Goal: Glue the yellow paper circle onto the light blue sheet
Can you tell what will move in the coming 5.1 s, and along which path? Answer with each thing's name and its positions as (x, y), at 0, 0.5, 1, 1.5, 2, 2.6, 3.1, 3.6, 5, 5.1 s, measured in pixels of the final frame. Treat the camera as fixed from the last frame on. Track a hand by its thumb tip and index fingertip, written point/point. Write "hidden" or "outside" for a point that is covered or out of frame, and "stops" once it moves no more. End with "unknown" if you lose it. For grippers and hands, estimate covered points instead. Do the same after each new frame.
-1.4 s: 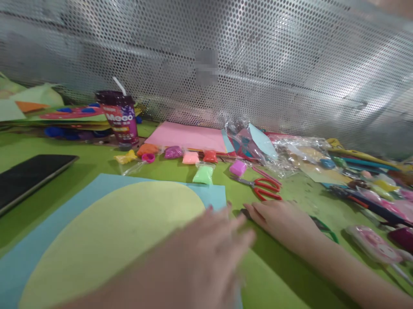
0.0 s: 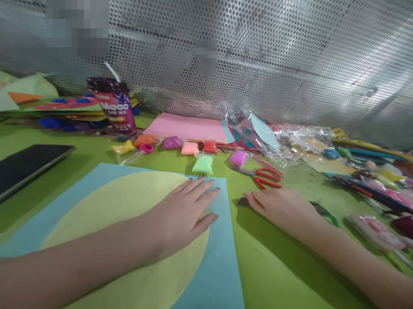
green utility knife: (294, 208) (293, 207) (292, 206) (294, 207) (291, 206) (291, 206) (291, 206) (291, 206) (283, 198) (284, 199)
right hand: (250, 196)/(260, 206) (248, 196)/(261, 206) (249, 197)/(262, 208) (250, 196)/(261, 206) (250, 193)/(262, 205) (249, 195)/(263, 207) (249, 197)/(260, 207) (250, 194)/(263, 207) (259, 179)/(266, 199) (260, 179)/(265, 199)

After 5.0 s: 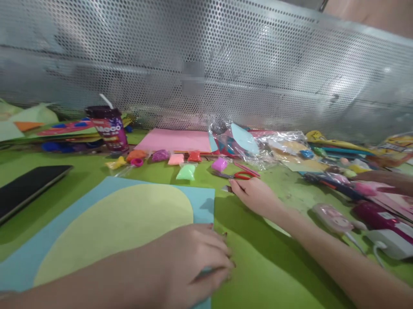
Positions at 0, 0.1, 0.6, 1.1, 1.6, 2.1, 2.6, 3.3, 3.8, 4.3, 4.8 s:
green utility knife: (252, 195) (252, 195) (264, 204) (263, 204) (264, 204) (265, 204) (267, 204) (269, 206) stops
left hand: (225, 261)/(237, 257) (223, 253)/(233, 239) (217, 250)/(228, 238) (209, 239)/(219, 226) (209, 241)/(219, 227) stops
right hand: (231, 180)/(239, 198) (231, 180)/(239, 197) (231, 198)/(244, 210) (231, 201)/(245, 213) (230, 200)/(245, 213) (230, 199)/(245, 212) (232, 200)/(249, 214) stops

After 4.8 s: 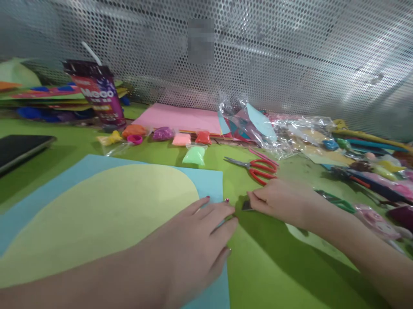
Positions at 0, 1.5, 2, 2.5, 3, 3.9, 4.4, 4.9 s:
red-handled scissors: (254, 168) (254, 168) (254, 168) (254, 168) (254, 168) (258, 168) (289, 164) (298, 157)
green utility knife: (301, 204) (302, 205) (302, 205) (286, 200) (313, 185) (312, 188) stops
left hand: (230, 245)/(239, 224) (230, 245)/(240, 224) (229, 244)/(240, 225) (237, 231)/(246, 209) (232, 226)/(243, 213) (232, 227)/(241, 213) (236, 226)/(243, 210) (235, 224)/(238, 221)
right hand: (248, 194)/(270, 211) (248, 192)/(269, 210) (251, 194)/(265, 210) (257, 184)/(263, 200) (278, 154)/(282, 177) (261, 171)/(259, 166) (284, 175)/(286, 159) (293, 160)/(296, 153)

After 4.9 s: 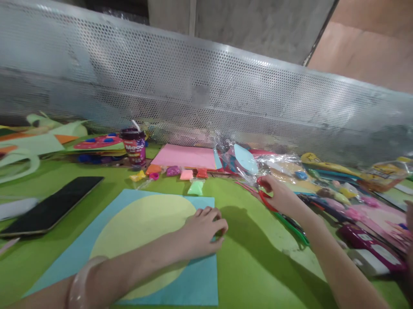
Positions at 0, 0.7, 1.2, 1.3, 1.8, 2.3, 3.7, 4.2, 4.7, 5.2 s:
red-handled scissors: (261, 189) (259, 231) (259, 238) (259, 239) (259, 248) (255, 243) (257, 232) (258, 235) hidden hidden
left hand: (220, 238)/(223, 236) (212, 217)/(213, 219) (212, 223)/(214, 226) (212, 224)/(214, 227) (213, 226)/(217, 229) (225, 230)/(220, 236) (213, 230)/(220, 233) stops
right hand: (256, 192)/(260, 186) (270, 230)/(265, 233) (268, 240)/(265, 244) (269, 242)/(266, 245) (272, 251)/(266, 250) (269, 242)/(263, 238) (267, 231)/(263, 232) (270, 236)/(266, 238) unknown

